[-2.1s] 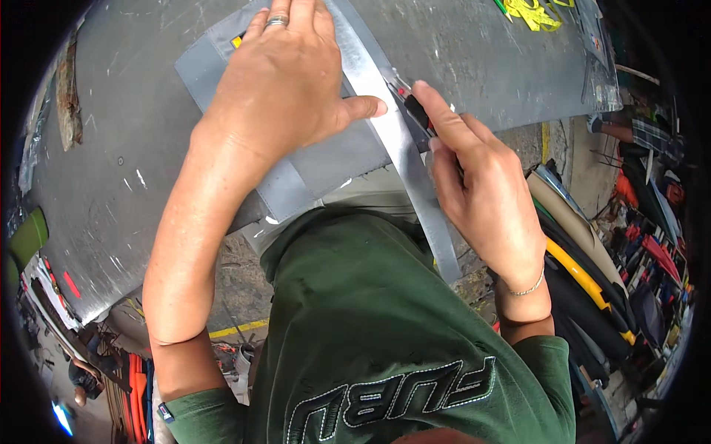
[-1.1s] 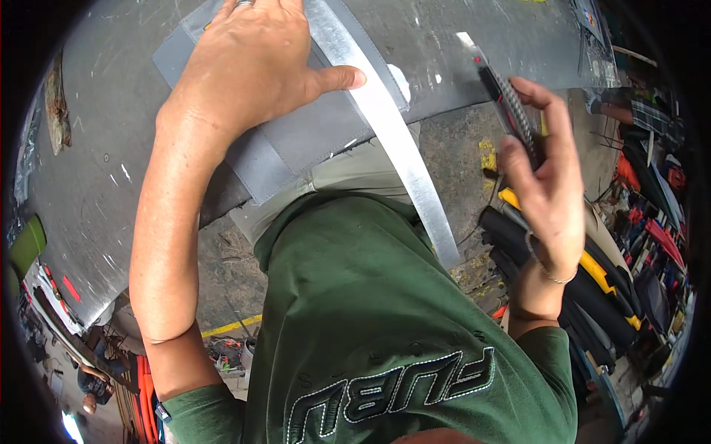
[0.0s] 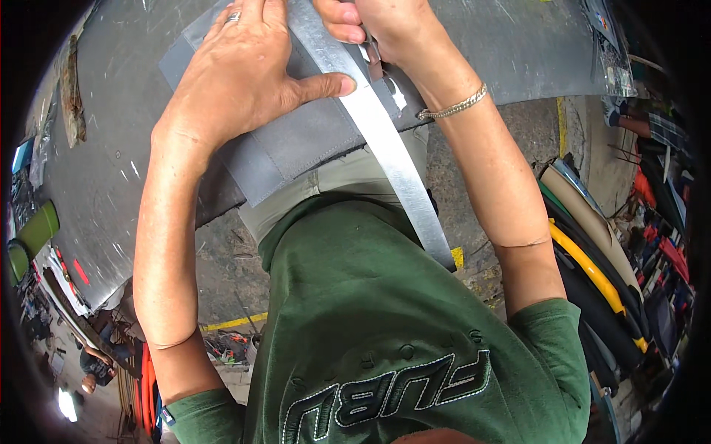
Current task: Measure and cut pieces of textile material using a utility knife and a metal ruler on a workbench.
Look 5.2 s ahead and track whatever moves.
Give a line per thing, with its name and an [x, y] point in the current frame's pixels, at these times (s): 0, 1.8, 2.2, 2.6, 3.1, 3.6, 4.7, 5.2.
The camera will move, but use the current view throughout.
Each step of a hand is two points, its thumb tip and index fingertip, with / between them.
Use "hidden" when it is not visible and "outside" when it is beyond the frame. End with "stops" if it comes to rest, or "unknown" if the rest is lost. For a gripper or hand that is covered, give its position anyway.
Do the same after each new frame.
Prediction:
long metal ruler: [362, 105] [366, 102] [356, 99] [347, 96] [347, 89] [435, 63] [464, 37] [399, 32]
black and red utility knife: [370, 47] [363, 46] [576, 34] [512, 112] [440, 197] [513, 177] [535, 183] [488, 190]
grey fabric panel with flag patch: [291, 124] [291, 124] [291, 124] [291, 124] [270, 85] [260, 73] [315, 25] [315, 25]
left hand: [348, 86]/outside [341, 76]/outside [343, 91]/outside [332, 85]/outside [287, 118]/[239, 40] [273, 101]/[210, 50] [213, 123]/[163, 69] [179, 77]/[166, 51]
right hand: outside outside [642, 67]/[623, 35] [533, 139]/[506, 101] [422, 199]/[433, 192] [494, 175]/[501, 157] [517, 169]/[519, 182] [463, 176]/[466, 181]

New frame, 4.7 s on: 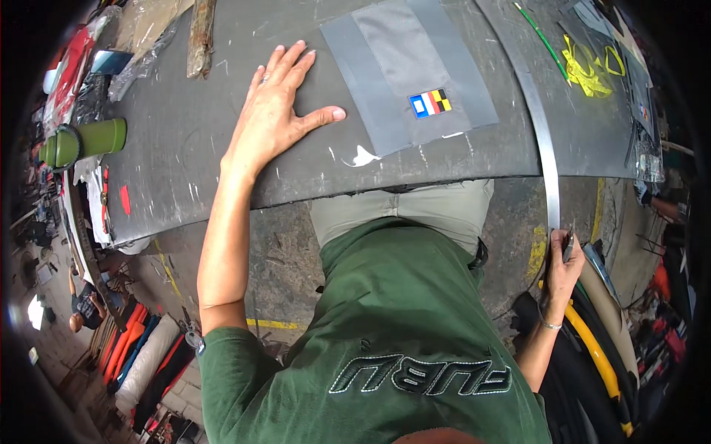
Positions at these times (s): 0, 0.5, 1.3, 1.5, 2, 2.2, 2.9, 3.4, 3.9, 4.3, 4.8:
long metal ruler: [538, 117] [495, 103] [520, 100] [496, 90] [467, 101] [477, 102] [407, 112] [409, 126] [402, 129] [407, 127] [407, 119]
black and red utility knife: [569, 244] [534, 241] [528, 245] [524, 235] [509, 226] [517, 222] [466, 218] [469, 227] [433, 252] [471, 235] [483, 214]
left hand: [343, 119]/[315, 55] [336, 70]/[330, 42] outside [327, 49]/[317, 17] [383, 125]/[351, 52] [381, 123]/[348, 51] [382, 127]/[349, 56] [387, 102]/[358, 40] [346, 83]/[352, 34] [353, 87]/[366, 51] [390, 95]/[360, 40]
right hand: [557, 231]/[557, 243] [518, 226]/[518, 231] [515, 230]/[512, 235] [508, 219]/[507, 222] [492, 211]/[494, 213] [496, 206]/[499, 207] [453, 213]/[462, 211] [445, 233]/[459, 209] [448, 251]/[447, 209] [448, 233]/[452, 213] [456, 213]/[451, 206]

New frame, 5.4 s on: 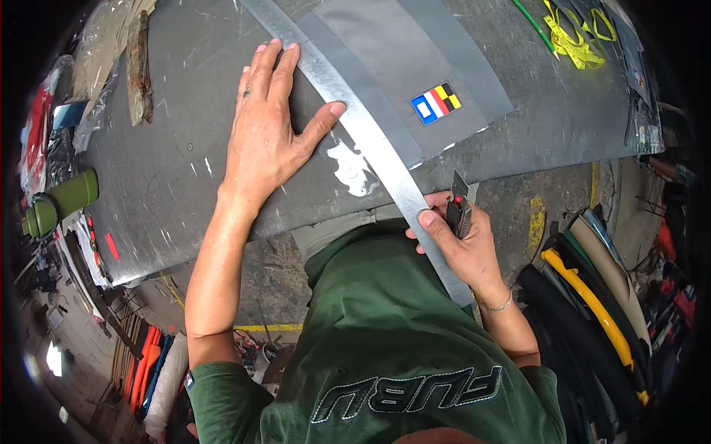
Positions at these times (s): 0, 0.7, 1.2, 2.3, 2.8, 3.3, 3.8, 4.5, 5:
black and red utility knife: [459, 211] [464, 209] [466, 211] [467, 209] [469, 211] [469, 214] [468, 215] [469, 215] [465, 196]

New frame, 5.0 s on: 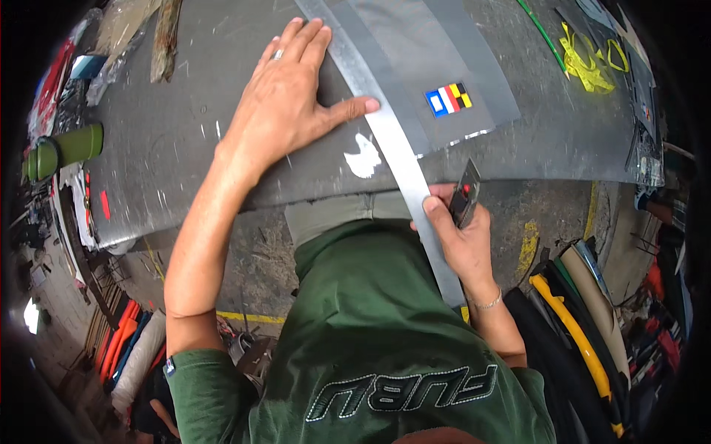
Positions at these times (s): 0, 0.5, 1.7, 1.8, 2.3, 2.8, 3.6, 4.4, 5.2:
long metal ruler: [382, 124] [386, 132] [386, 135] [386, 136] [386, 137] [388, 138] [387, 137] [389, 141] [394, 143]
black and red utility knife: [464, 196] [458, 186] [455, 188] [456, 188] [457, 187] [460, 191] [493, 205] [370, 49] [372, 49]
right hand: [431, 198]/[426, 194] [426, 192]/[419, 185] [425, 194]/[417, 187] [426, 194]/[418, 187] [425, 194]/[417, 189] [427, 194]/[420, 189] [473, 215]/[497, 170] [402, 79]/[382, 34] [404, 75]/[382, 35]

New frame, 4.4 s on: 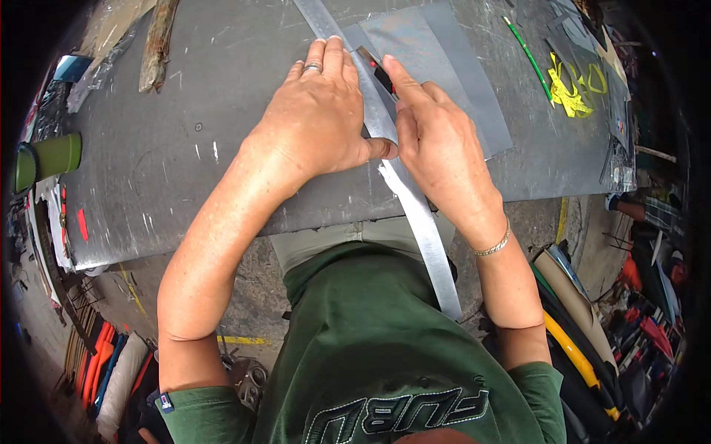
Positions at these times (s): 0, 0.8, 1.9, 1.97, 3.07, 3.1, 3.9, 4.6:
black and red utility knife: [381, 75] [384, 76] [423, 157] [425, 162] [576, 171] [576, 157] [408, 113] [407, 119]
left hand: [381, 143]/[345, 52] [375, 141]/[345, 49] [382, 146]/[353, 61] [390, 158]/[365, 56] [381, 139]/[335, 44] [384, 139]/[337, 43] [384, 142]/[337, 46] [382, 145]/[332, 46]
right hand: [410, 107]/[395, 61] [413, 104]/[394, 62] [451, 187]/[431, 129] [455, 198]/[434, 142] [583, 179]/[583, 159] [580, 161]/[577, 143] [399, 5]/[376, 56] [403, 6]/[384, 62]

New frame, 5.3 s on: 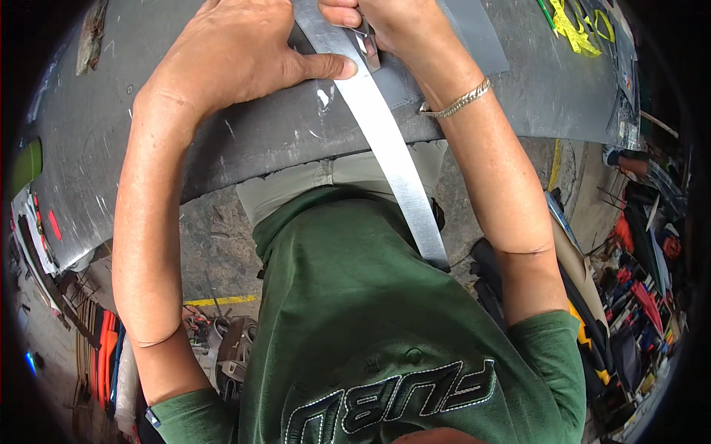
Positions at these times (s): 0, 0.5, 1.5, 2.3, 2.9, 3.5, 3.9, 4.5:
long metal ruler: [360, 91] [363, 93] [370, 84] [363, 98] [488, 48] [499, 56] [372, 41] [358, 46]
black and red utility knife: [367, 39] [367, 47] outside [515, 170] [504, 201] [508, 185] [432, 159] [430, 191]
grey fabric panel with flag patch: [464, 33] [464, 33] [464, 33] [464, 33] [392, 3] outside outside outside
left hand: [328, 66]/outside [344, 72]/outside [354, 56]/outside [351, 85]/outside [318, 70]/[303, 37] [338, 37]/outside [325, 46]/outside unknown

